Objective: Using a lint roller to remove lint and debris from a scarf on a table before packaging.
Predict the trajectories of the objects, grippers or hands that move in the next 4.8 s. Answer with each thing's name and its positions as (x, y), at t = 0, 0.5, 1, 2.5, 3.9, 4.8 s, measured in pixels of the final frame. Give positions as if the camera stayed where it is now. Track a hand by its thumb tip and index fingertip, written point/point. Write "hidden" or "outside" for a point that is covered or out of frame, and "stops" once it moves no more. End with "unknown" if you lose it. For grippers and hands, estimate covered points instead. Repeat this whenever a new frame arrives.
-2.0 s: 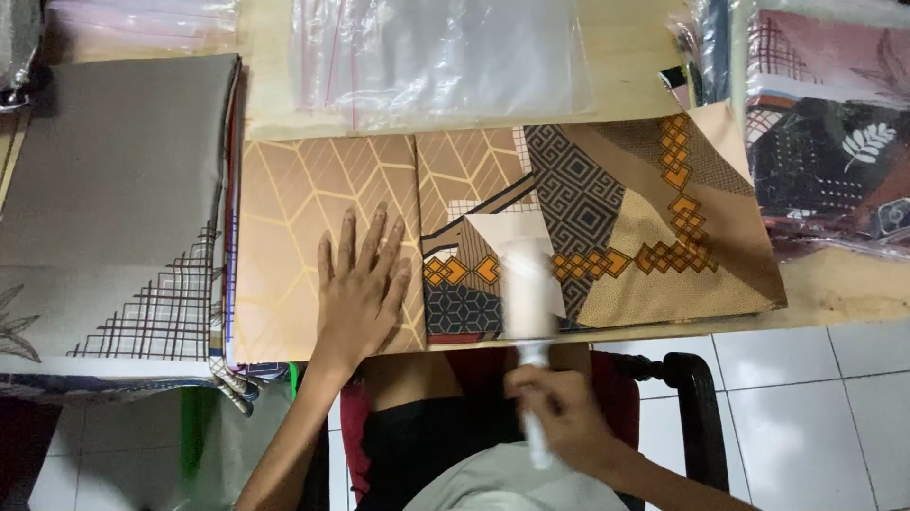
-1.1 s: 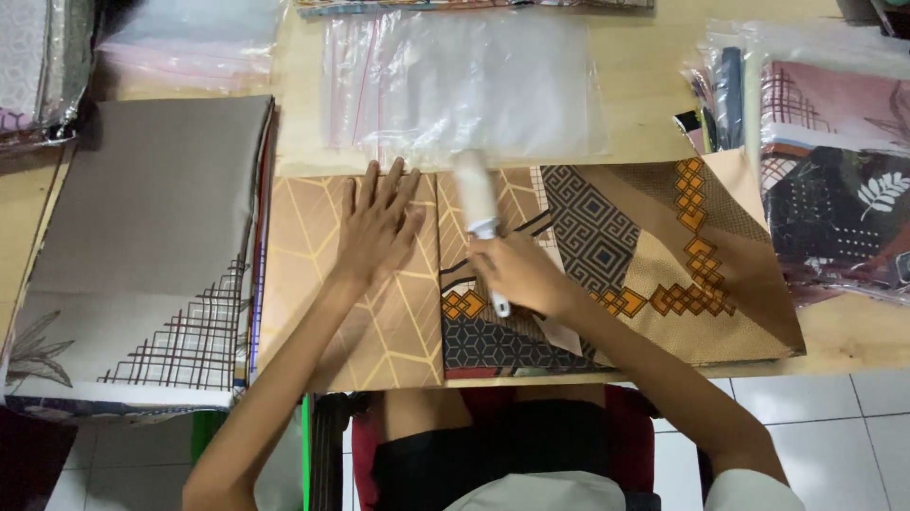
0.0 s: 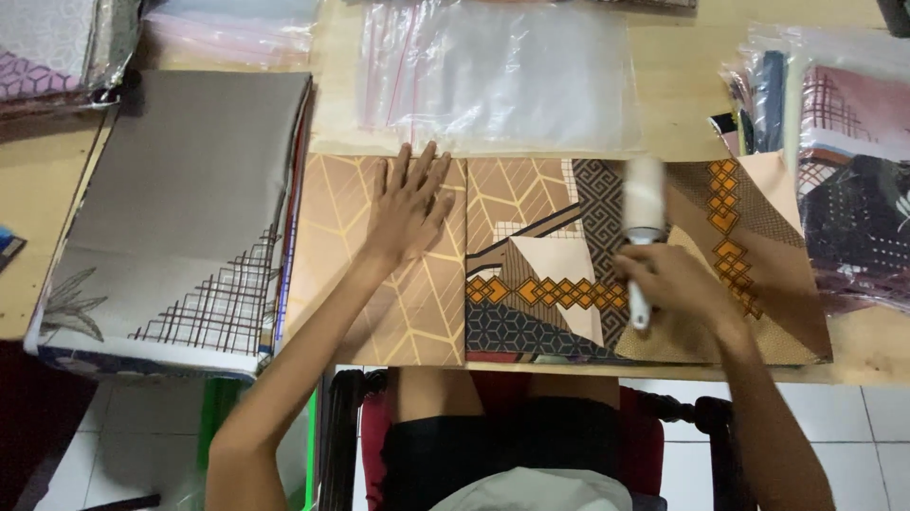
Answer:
white lint roller: (643, 230) (463, 246) (443, 158) (343, 173) (452, 252) (474, 345)
left hand: (452, 199)/(450, 158) (491, 383)/(509, 321) (490, 388)/(510, 326) (407, 360)/(419, 308) (478, 398)/(481, 332) (441, 275)/(441, 230)
right hand: (616, 263)/(611, 273) (517, 275)/(507, 238) (485, 183)/(482, 165) (395, 195)/(382, 172) (503, 262)/(489, 240) (470, 387)/(463, 397)

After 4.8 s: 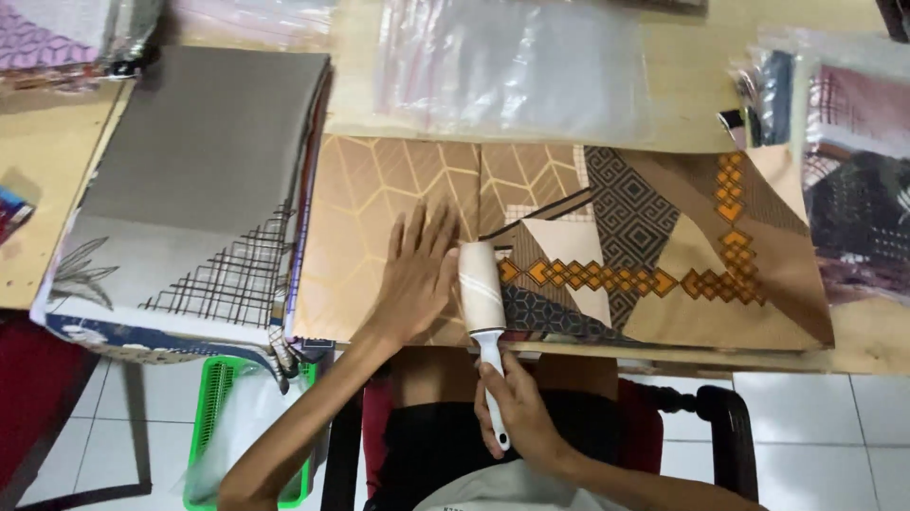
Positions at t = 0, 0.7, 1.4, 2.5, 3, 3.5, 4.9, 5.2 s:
white lint roller: (485, 324) (677, 342) (639, 332) (618, 201) (669, 216) (524, 263) (532, 321) (579, 328)
left hand: (455, 252)/(456, 208) (466, 259)/(462, 211) (473, 266)/(466, 208) (470, 189)/(471, 145) (470, 187)/(471, 144) (470, 190)/(470, 147) (467, 180)/(469, 140) (466, 182)/(468, 140)
right hand: (481, 363)/(473, 375) (662, 377)/(637, 389) (638, 376)/(617, 393) (602, 241)/(613, 230) (661, 264)/(663, 252) (534, 312)/(532, 295) (525, 379)/(512, 362) (572, 382)/(557, 364)

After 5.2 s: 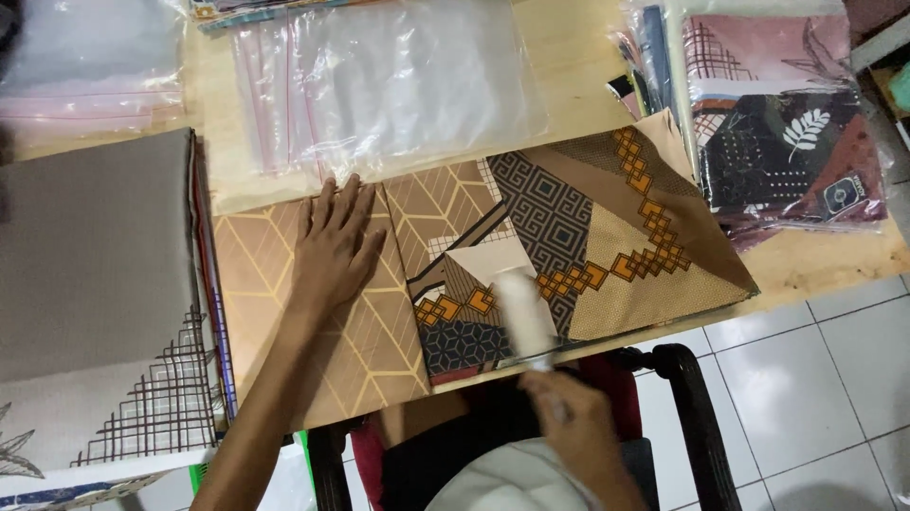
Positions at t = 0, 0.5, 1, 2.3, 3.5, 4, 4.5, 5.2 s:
white lint roller: (533, 338) (438, 374) (634, 314) (456, 212) (372, 278) (356, 174) (275, 236) (258, 226)
left hand: (382, 230)/(372, 184) (383, 230)/(373, 185) (382, 232)/(372, 185) (468, 408)/(475, 340) (442, 391)/(450, 335) (435, 397)/(450, 344) (384, 412)/(390, 355) (341, 396)/(336, 335)
right hand: (539, 394)/(522, 380) (450, 432)/(440, 427) (626, 361)/(611, 358) (508, 212)/(488, 194) (430, 269)/(410, 254) (407, 187)/(390, 168) (323, 236)/(318, 224) (312, 229)/(300, 213)

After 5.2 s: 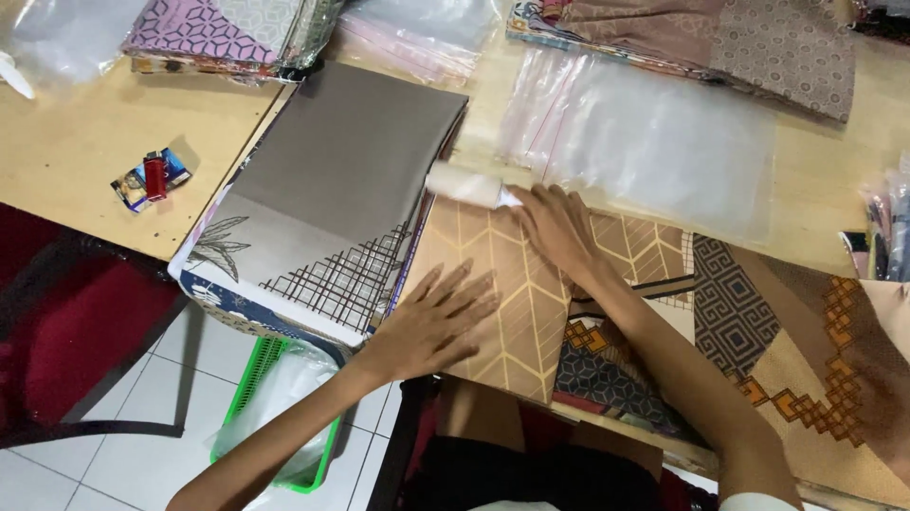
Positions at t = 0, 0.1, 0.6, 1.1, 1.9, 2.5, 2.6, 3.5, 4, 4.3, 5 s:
white lint roller: (475, 187) (477, 178) (471, 233) (467, 402) (563, 218) (567, 250) (575, 217) (549, 295) (576, 358) (563, 281) (508, 230)
left hand: (482, 351)/(502, 301) (480, 353)/(501, 297) (485, 198)/(485, 193) (482, 203)/(486, 202) (560, 413)/(590, 373) (561, 413)/(593, 375) (562, 417)/(593, 374) (577, 251)/(586, 238) (576, 277)/(576, 258) (578, 407)/(604, 356) (514, 368)/(536, 313)
right hand: (514, 211)/(509, 195) (514, 207)/(511, 193) (515, 256)/(503, 237) (524, 409)/(514, 386) (611, 241)/(597, 215) (614, 275)/(606, 250) (621, 249)/(614, 216) (596, 322)/(585, 303) (630, 391)/(624, 369) (611, 304)/(604, 284) (556, 253)/(540, 230)

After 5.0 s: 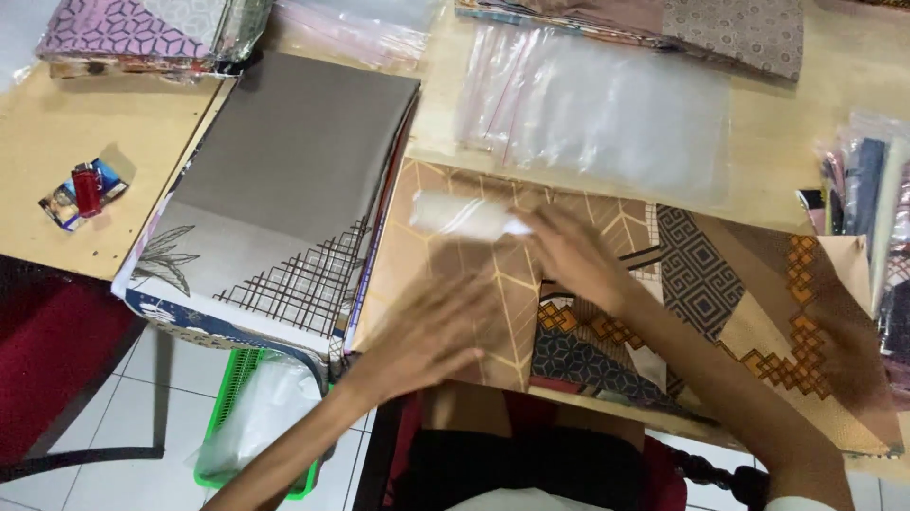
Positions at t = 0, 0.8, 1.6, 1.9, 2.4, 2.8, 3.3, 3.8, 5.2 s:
white lint roller: (471, 217) (439, 195) (427, 365) (479, 369) (563, 388) (743, 431) outside (907, 391) (719, 408)
left hand: (486, 359)/(503, 301) (377, 219)/(384, 212) (463, 220)/(460, 206) (431, 267)/(436, 240) (452, 310)/(450, 259) (470, 297)/(458, 246) (512, 192)/(508, 171) (508, 178)/(505, 178) (531, 320)/(544, 276)
right hand: (521, 237)/(504, 214) (487, 213)/(474, 195) (489, 375)/(468, 346) (475, 436)/(466, 422) (548, 428)/(549, 447) (691, 458)/(686, 463) (863, 404)/(881, 436) (859, 419)/(873, 463) (693, 453)/(680, 457)

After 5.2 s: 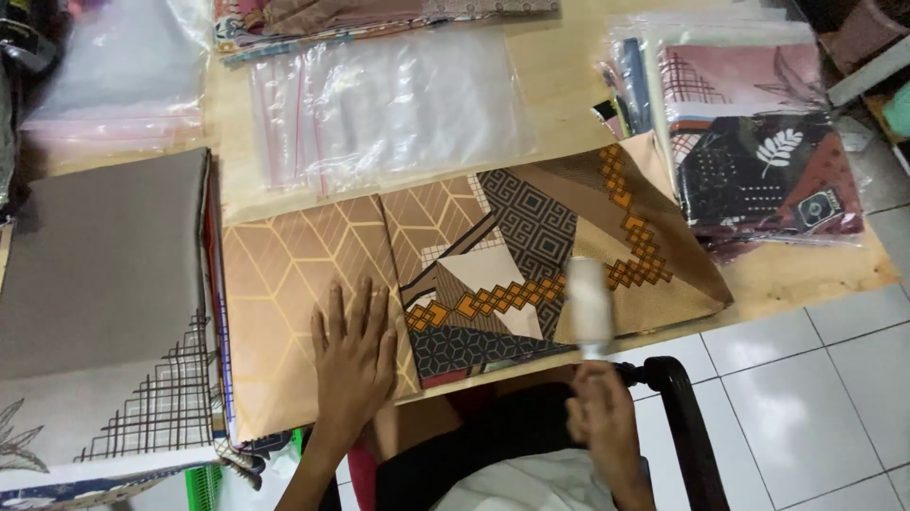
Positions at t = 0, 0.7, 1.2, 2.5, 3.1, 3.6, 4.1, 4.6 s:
white lint roller: (590, 326) (547, 340) (546, 332) (495, 349) (519, 349) (450, 381) (584, 313) (403, 252)
brown geometric patterned scarf: (471, 281) (454, 292) (450, 294) (471, 281) stops
left hand: (392, 332)/(386, 287) (638, 134)/(639, 137) (641, 132)/(655, 134) (560, 187)/(556, 150) (389, 337)/(364, 281) (403, 336)/(392, 288) (398, 330)/(384, 288) (372, 233)/(363, 194)
right hand: (583, 376)/(575, 385) (551, 400)/(538, 402) (555, 388)/(539, 389) (517, 405)/(494, 415) (522, 410)/(520, 414) (465, 439)/(460, 458) (579, 382)/(560, 364) (417, 309)/(406, 301)

